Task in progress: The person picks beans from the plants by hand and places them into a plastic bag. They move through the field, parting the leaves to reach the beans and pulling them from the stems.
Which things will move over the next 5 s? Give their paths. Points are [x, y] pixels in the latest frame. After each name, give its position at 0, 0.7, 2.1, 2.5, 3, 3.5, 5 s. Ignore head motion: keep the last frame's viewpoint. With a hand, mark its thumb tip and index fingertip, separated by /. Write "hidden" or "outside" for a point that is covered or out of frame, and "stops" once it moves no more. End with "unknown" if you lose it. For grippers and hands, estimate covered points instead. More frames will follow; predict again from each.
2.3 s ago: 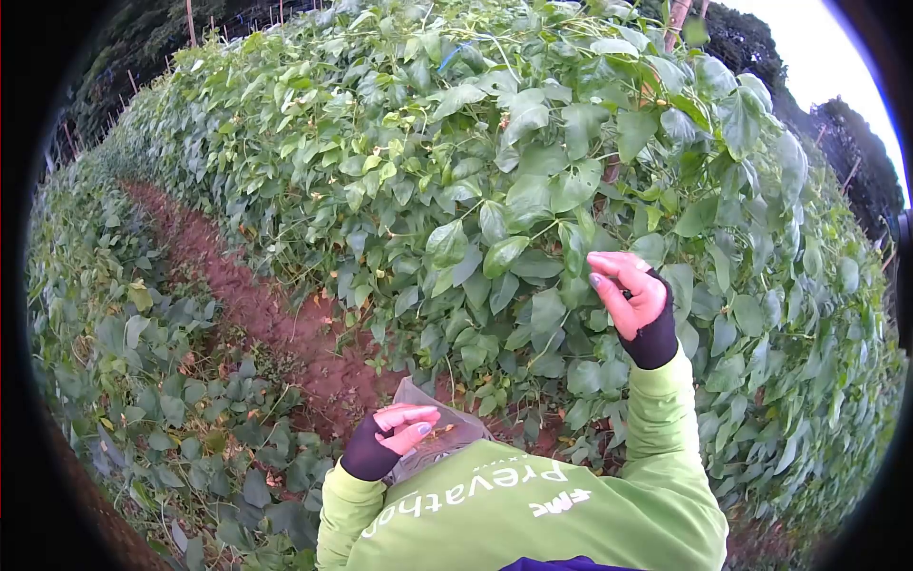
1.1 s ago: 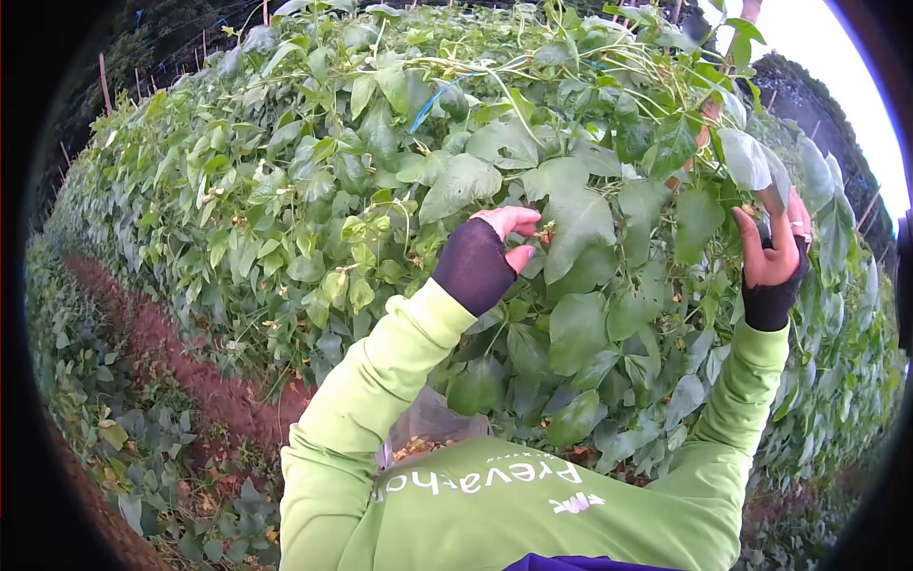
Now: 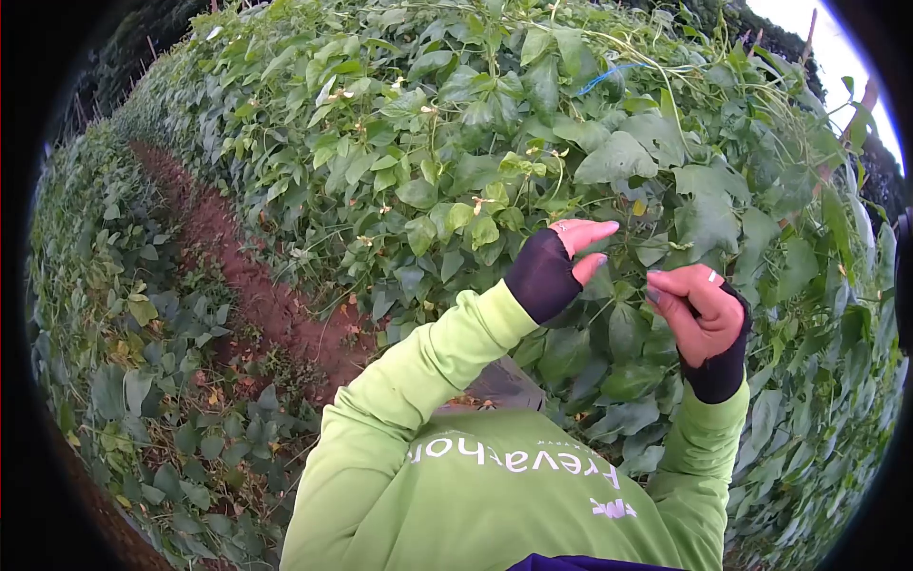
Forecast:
left hand: [593, 256]/[609, 222] [479, 210]/[483, 196] [431, 348]/[436, 334] [398, 230]/[400, 218] [430, 118]/[426, 111] [408, 126]/[405, 123] [353, 203]/[360, 197]
right hand: [654, 296]/[650, 281] [498, 336]/[492, 329] [487, 207]/[489, 199] [518, 204]/[519, 202] [517, 269]/[516, 251] [470, 330]/[466, 318] [436, 212]/[439, 204]

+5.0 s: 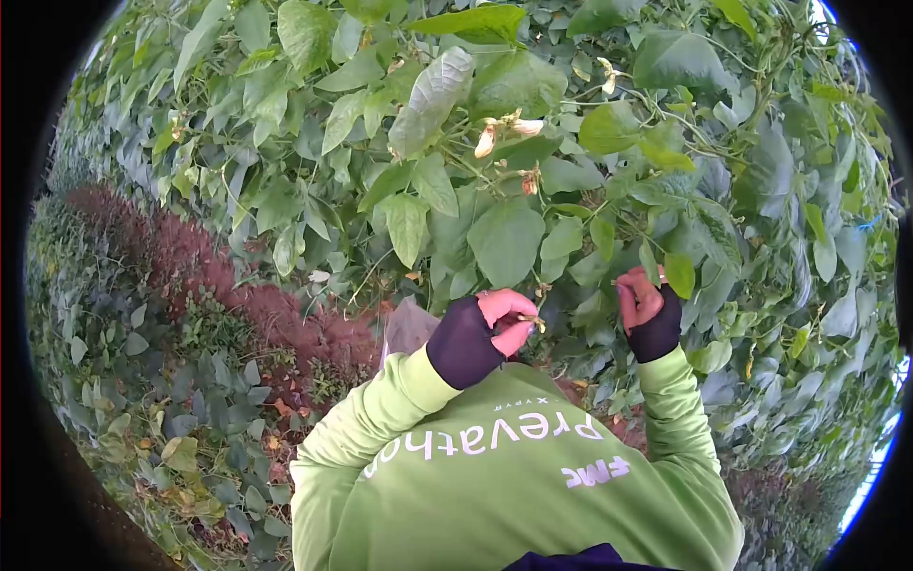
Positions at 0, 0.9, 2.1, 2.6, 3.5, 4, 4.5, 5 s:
left hand: [526, 332]/[534, 316] [383, 257]/[385, 229] [430, 227]/[434, 208] [379, 259]/[366, 245] [237, 477]/[233, 465] [179, 374]/[170, 357] [188, 121]/[182, 123] [169, 150]/[175, 139]
right hand: [625, 291]/[629, 280] [521, 201]/[553, 161] [482, 208]/[468, 170] [432, 240]/[417, 230] [449, 338]/[440, 313] [259, 347]/[243, 338] [205, 136]/[194, 115] [196, 128]/[186, 120]

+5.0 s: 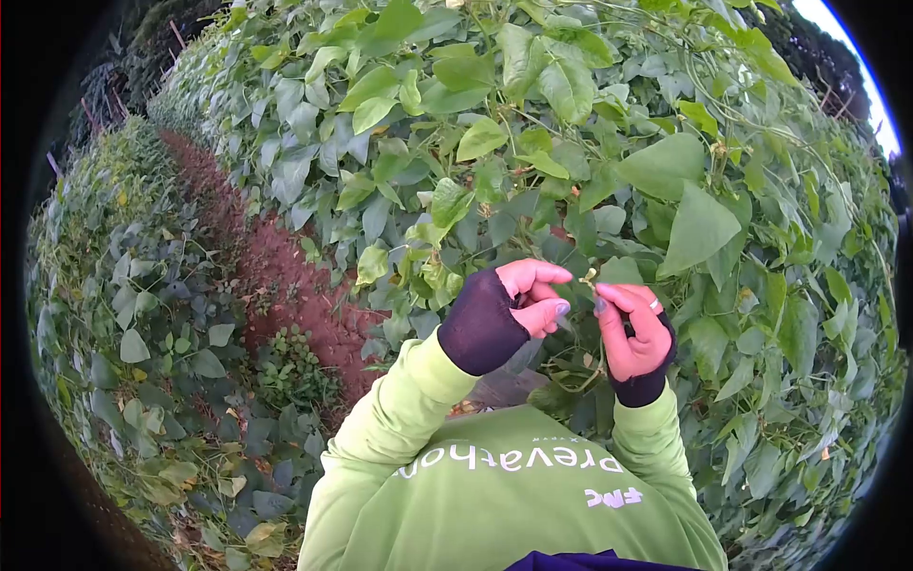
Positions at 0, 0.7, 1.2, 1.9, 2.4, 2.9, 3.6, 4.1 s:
left hand: [558, 310]/[561, 294] [506, 199]/[522, 178] [533, 167]/[544, 153] [497, 174]/[497, 166] [441, 394]/[436, 393] [296, 391]/[303, 381] [228, 384]/[232, 377] [232, 257]/[236, 249]
right hand: [607, 305]/[604, 287] [706, 447]/[718, 436] [670, 474]/[678, 464] [649, 446]/[654, 434] [562, 389]/[556, 375] [423, 286]/[423, 273] [276, 254]/[273, 247] [269, 66]/[263, 62]

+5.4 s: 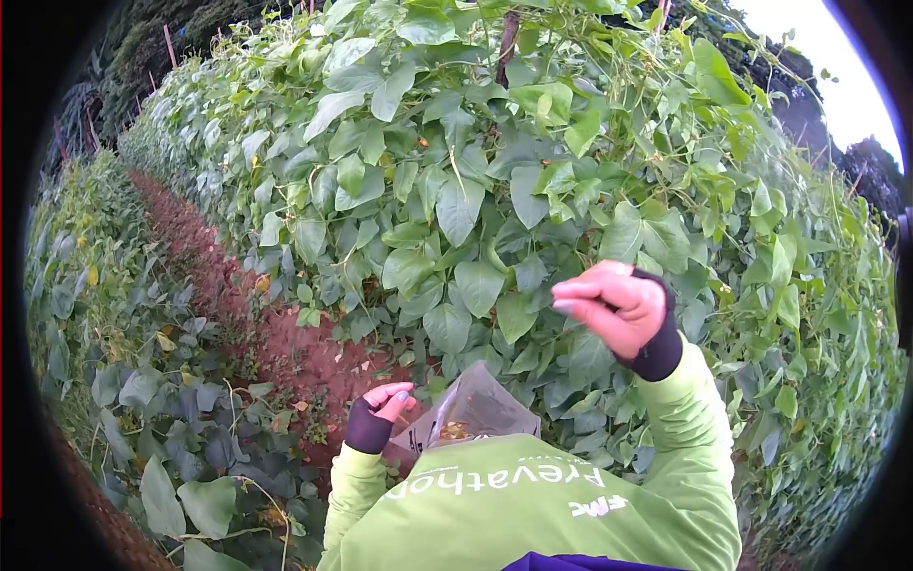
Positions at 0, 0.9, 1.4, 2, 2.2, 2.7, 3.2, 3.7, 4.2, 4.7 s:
translucent plastic bag: [471, 413] [471, 413] [471, 413] [375, 412] [361, 393] [282, 299] stops
left hand: [405, 396]/[409, 386] [499, 165]/[493, 136] [456, 322]/[459, 305] [178, 320]/[175, 311] [187, 276]/[185, 268] [210, 224]/[209, 219] [214, 168]/[214, 159] [214, 173]/[214, 170] [210, 177]/[211, 175] [231, 190]/[238, 187]
right hand: [566, 310]/[562, 297] [561, 380]/[549, 374] [506, 364]/[493, 360] [316, 341]/[309, 337] [302, 322]/[295, 319] [265, 252]/[258, 253] [241, 222]/[239, 220] [219, 178]/[222, 171] [217, 175]/[218, 172] [217, 195]/[226, 182]

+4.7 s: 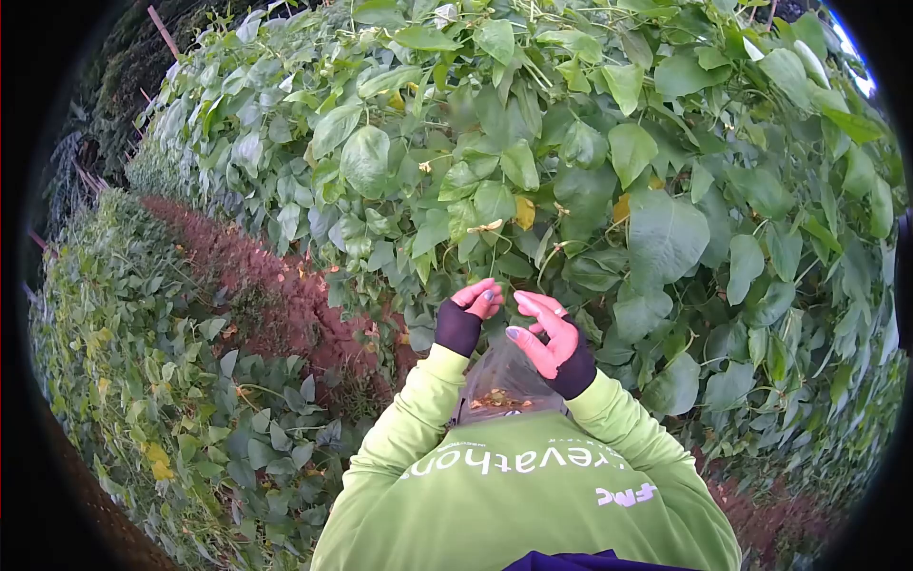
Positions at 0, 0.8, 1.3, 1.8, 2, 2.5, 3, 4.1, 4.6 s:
left hand: [485, 289]/[488, 274] [501, 229]/[495, 217] [529, 311]/[529, 303] [516, 253]/[507, 236] [529, 238]/[522, 232] [530, 222]/[513, 221] [518, 236]/[502, 231] [531, 351]/[533, 344] [489, 408]/[490, 395]
right hand: [512, 337]/[519, 296] [589, 378]/[584, 364] [576, 382]/[570, 371] [588, 380]/[582, 369] [593, 385]/[589, 374] [598, 379]/[592, 370] [588, 385]/[582, 375] [710, 129]/[711, 125] [694, 124]/[701, 121]

